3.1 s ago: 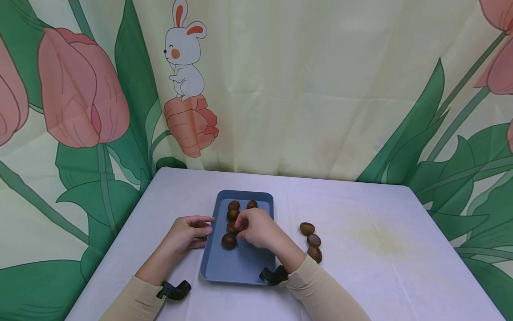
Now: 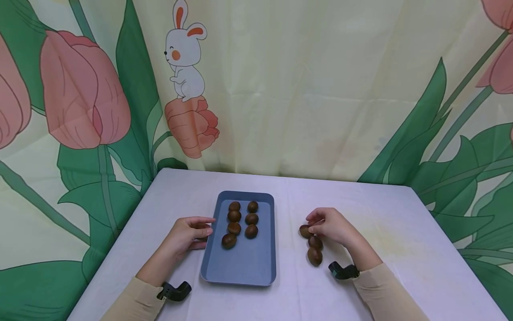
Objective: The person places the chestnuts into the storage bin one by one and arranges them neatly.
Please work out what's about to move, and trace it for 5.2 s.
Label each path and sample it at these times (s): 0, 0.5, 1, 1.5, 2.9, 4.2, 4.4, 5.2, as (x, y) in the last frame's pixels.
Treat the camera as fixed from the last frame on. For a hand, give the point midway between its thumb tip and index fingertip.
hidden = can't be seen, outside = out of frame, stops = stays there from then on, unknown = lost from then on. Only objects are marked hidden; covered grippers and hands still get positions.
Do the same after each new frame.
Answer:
brown chestnut: (306, 231) (304, 231) (301, 227) (289, 225) (253, 241) (249, 242) stops
right hand: (311, 228) (308, 231) (305, 228) (293, 227) (256, 241) (252, 242) (254, 241) (255, 234)

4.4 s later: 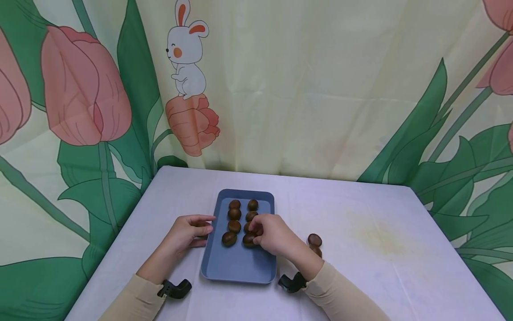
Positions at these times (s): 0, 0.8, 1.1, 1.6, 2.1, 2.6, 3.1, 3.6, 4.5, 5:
brown chestnut: (315, 240) (315, 240) (315, 240) (315, 240) (315, 240) (315, 240) (315, 240) (313, 240) (306, 232) (293, 231)
right hand: (254, 239) (255, 233) (258, 229) (272, 224) (293, 221) (310, 225) (318, 233) (316, 240) (310, 232) (297, 230)

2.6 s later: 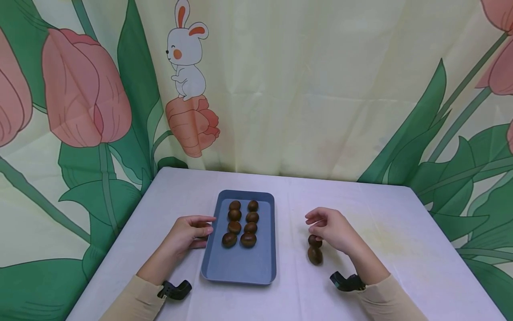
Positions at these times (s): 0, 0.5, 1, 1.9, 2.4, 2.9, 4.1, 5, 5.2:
brown chestnut: (315, 241) (315, 241) (313, 241) (306, 233) (293, 231) (274, 228) (232, 243) (227, 257) (227, 257)
right hand: (310, 226) (318, 233) (317, 240) (310, 233) (297, 230) (278, 228) (234, 243) (229, 257) (228, 257)

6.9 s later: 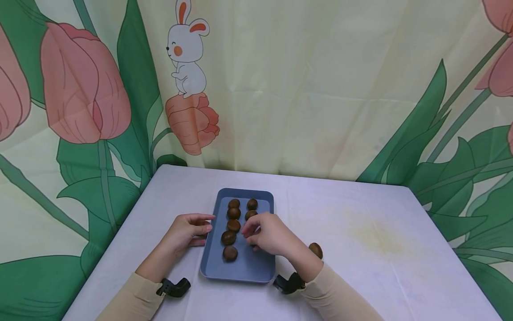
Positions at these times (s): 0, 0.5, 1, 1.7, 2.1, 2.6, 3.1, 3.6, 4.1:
brown chestnut: (316, 250) (316, 250) (316, 250) (316, 250) (316, 253) (314, 256) (309, 256) (303, 246) (284, 241)
right hand: (247, 241) (266, 233) (287, 230) (313, 237) (317, 246) (312, 254) (307, 257) (300, 247) (281, 241)

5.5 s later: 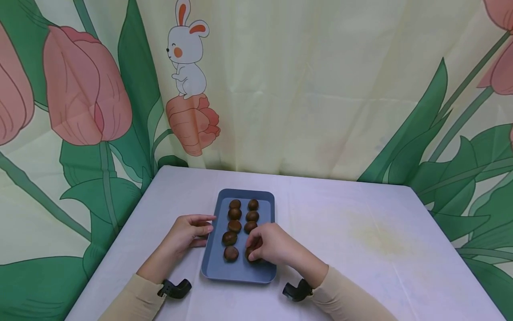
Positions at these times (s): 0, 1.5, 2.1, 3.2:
right hand: (250, 257) (256, 249) (261, 233) (257, 243)

